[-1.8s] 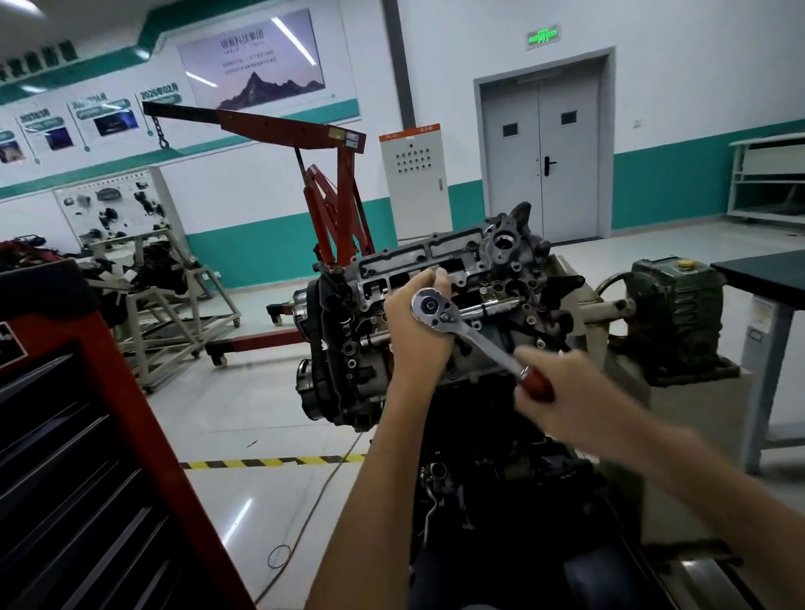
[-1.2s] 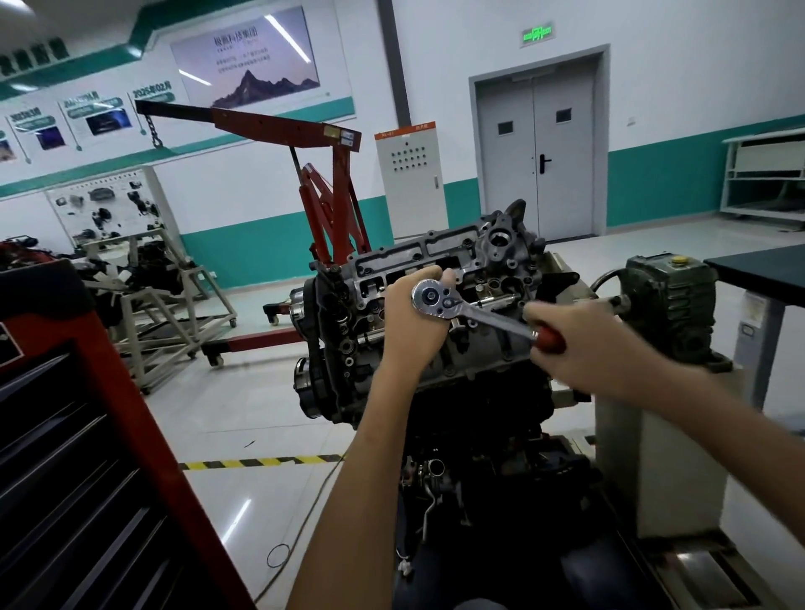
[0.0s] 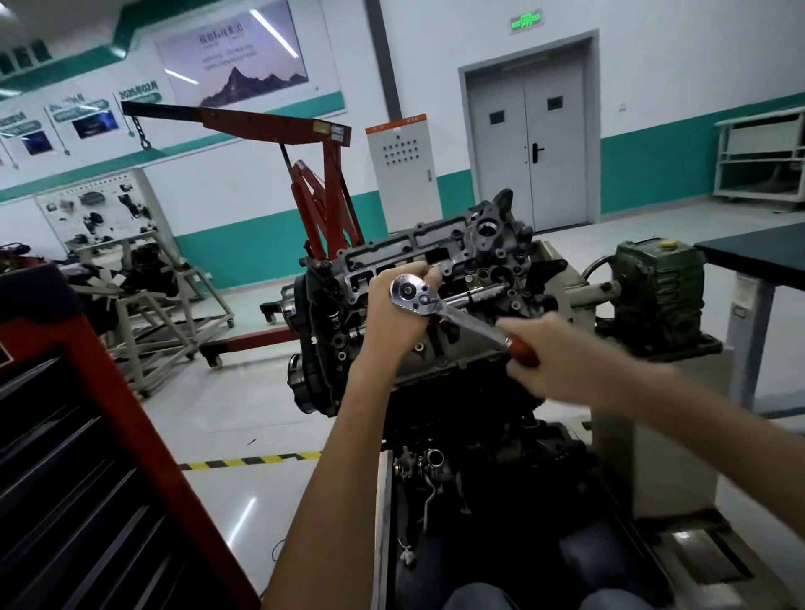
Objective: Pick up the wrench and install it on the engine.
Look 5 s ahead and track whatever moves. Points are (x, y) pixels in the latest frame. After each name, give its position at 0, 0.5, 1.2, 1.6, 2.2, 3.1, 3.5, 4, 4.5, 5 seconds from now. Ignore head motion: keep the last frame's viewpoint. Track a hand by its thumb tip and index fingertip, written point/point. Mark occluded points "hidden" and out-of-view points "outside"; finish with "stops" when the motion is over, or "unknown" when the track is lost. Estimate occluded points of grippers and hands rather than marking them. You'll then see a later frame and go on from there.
red-handled ratchet wrench: (469, 325) (433, 361) (435, 361) (475, 317) (477, 294) (465, 339) (462, 316) (434, 360) (473, 325) (473, 294)
left hand: (436, 267)/(426, 302) (427, 262)/(426, 299) (427, 265)/(425, 298) (440, 268)/(427, 306) (438, 284)/(430, 302) (440, 277)/(428, 299) (434, 289)/(431, 288) (428, 279)/(420, 301) (430, 275)/(419, 301) (435, 290)/(431, 297)
right hand: (507, 364)/(507, 364) (435, 425)/(446, 424) (437, 428)/(446, 421) (518, 345)/(516, 339) (525, 304)/(517, 299) (488, 391)/(494, 387) (509, 354)/(502, 356) (432, 435)/(447, 435) (508, 360)/(509, 357) (526, 307)/(522, 308)

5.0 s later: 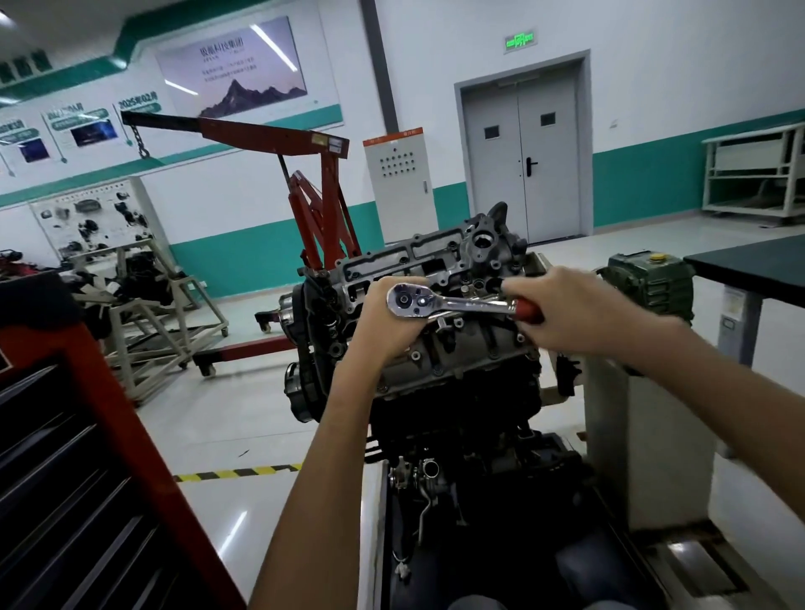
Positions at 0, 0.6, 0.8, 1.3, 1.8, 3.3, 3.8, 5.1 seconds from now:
red-handled ratchet wrench: (469, 304) (439, 341) (464, 301) (444, 339) (424, 367) (419, 368) (442, 358) (469, 316)
left hand: (433, 300)/(428, 307) (418, 294)/(418, 301) (431, 302)/(425, 305) (419, 292)/(415, 305) (414, 279)/(420, 299) (412, 281)/(406, 309) (416, 280)/(413, 315) (438, 275)/(411, 318)
right hand: (521, 317)/(517, 319) (474, 388)/(474, 388) (515, 303)/(510, 296) (480, 380)/(483, 383) (422, 436)/(439, 436) (435, 437)/(445, 437) (463, 412)/(478, 414) (512, 335)/(518, 332)

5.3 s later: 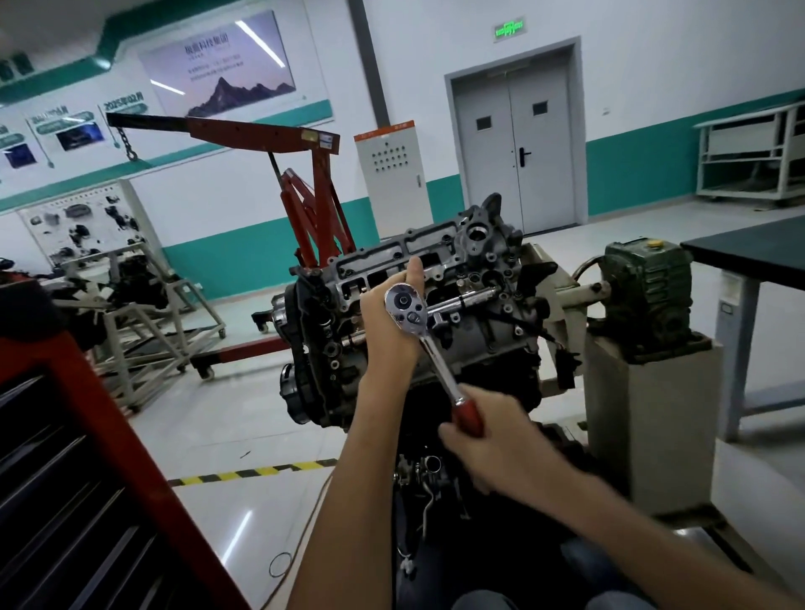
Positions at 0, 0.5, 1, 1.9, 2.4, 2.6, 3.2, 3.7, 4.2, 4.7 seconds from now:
red-handled ratchet wrench: (438, 361) (460, 308) (437, 337) (460, 302) (419, 365) (454, 303) (448, 356) (438, 371) (475, 298) (445, 355)
left hand: (417, 261)/(410, 308) (415, 267)/(405, 313) (405, 267)/(392, 315) (420, 273)/(401, 319) (398, 279)/(386, 326) (421, 280)/(396, 324) (426, 270)/(411, 318) (420, 262)/(423, 310) (436, 273)/(412, 318) (425, 267)/(416, 313)
right hand: (442, 427)/(460, 432) (509, 322)/(513, 321) (474, 385)/(479, 390) (510, 305)/(508, 304) (448, 418)/(453, 410) (506, 297)/(508, 294) (470, 409)/(475, 409) (432, 434)/(445, 433) (524, 304)/(522, 299) (466, 410)/(469, 407)

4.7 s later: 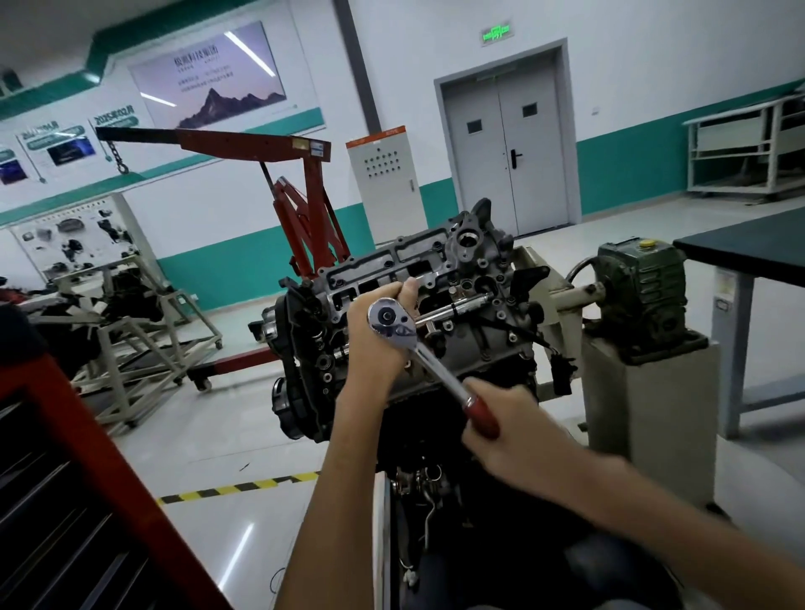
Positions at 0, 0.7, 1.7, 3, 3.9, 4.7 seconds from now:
red-handled ratchet wrench: (436, 367) (421, 377) (442, 322) (429, 340) (458, 325) (445, 362)
left hand: (414, 278)/(406, 325) (406, 283)/(399, 329) (403, 285)/(388, 333) (399, 288)/(384, 332) (419, 285)/(403, 327) (415, 284)/(409, 325)
right hand: (459, 424)/(463, 421) (440, 436)/(437, 425) (496, 328)/(488, 324) (485, 364)/(476, 359) (512, 344)/(503, 334) (475, 416)/(471, 406)

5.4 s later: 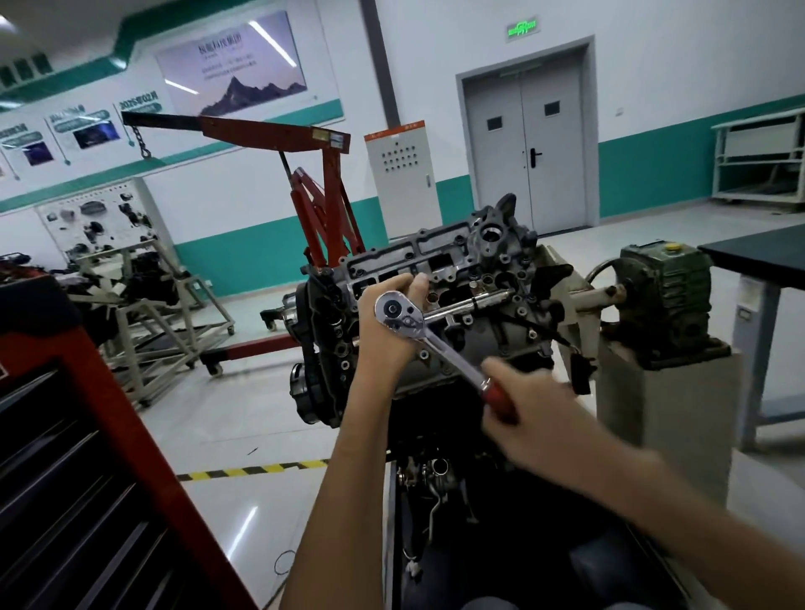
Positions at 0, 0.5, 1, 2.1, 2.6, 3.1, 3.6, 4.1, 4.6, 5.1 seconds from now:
red-handled ratchet wrench: (449, 355) (475, 305) (430, 375) (464, 310) (431, 356) (426, 379) (477, 322) (474, 337) (424, 376) (464, 343)
left hand: (425, 275)/(424, 315) (442, 291)/(426, 320) (439, 278)/(432, 318) (426, 276)/(411, 317) (409, 287)/(407, 322) (413, 272)/(413, 313) (434, 278)/(424, 318) (435, 278)/(423, 318) (421, 269)/(427, 304) (425, 269)/(423, 310)
right hand: (480, 410)/(478, 394) (528, 311)/(517, 308) (427, 448)/(437, 445) (520, 320)/(513, 318) (479, 409)/(470, 401) (429, 450)/(433, 440) (535, 341)/(519, 335) (523, 375)/(522, 371) (405, 461)/(419, 456) (492, 382)/(506, 387)

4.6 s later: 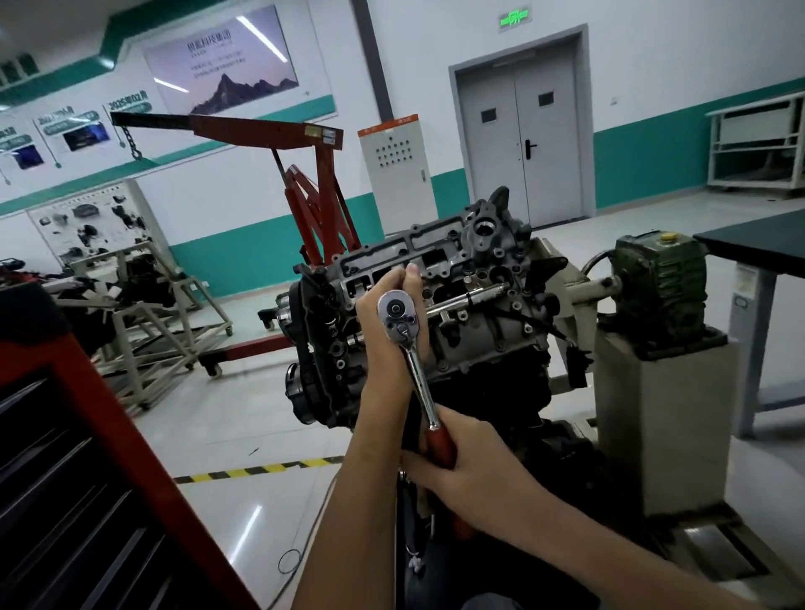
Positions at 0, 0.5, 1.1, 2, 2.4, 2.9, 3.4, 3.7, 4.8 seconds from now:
red-handled ratchet wrench: (418, 375) (457, 340) (467, 301) (459, 342) (452, 334) (415, 370) (450, 333) (422, 368) (462, 318)
left hand: (413, 266)/(419, 302) (417, 266)/(415, 308) (432, 274)/(412, 312) (422, 271)/(417, 311) (426, 279)/(410, 311) (411, 266)/(415, 297) (411, 276)/(414, 307) (414, 275)/(415, 308) (421, 282)/(407, 308)
right hand: (400, 461)/(413, 456) (487, 379)/(500, 384) (513, 308)/(512, 308) (486, 392)/(491, 391) (492, 380)/(483, 373) (409, 448)/(402, 443) (494, 370)/(484, 364) (433, 433)/(433, 430) (511, 344)/(503, 343)

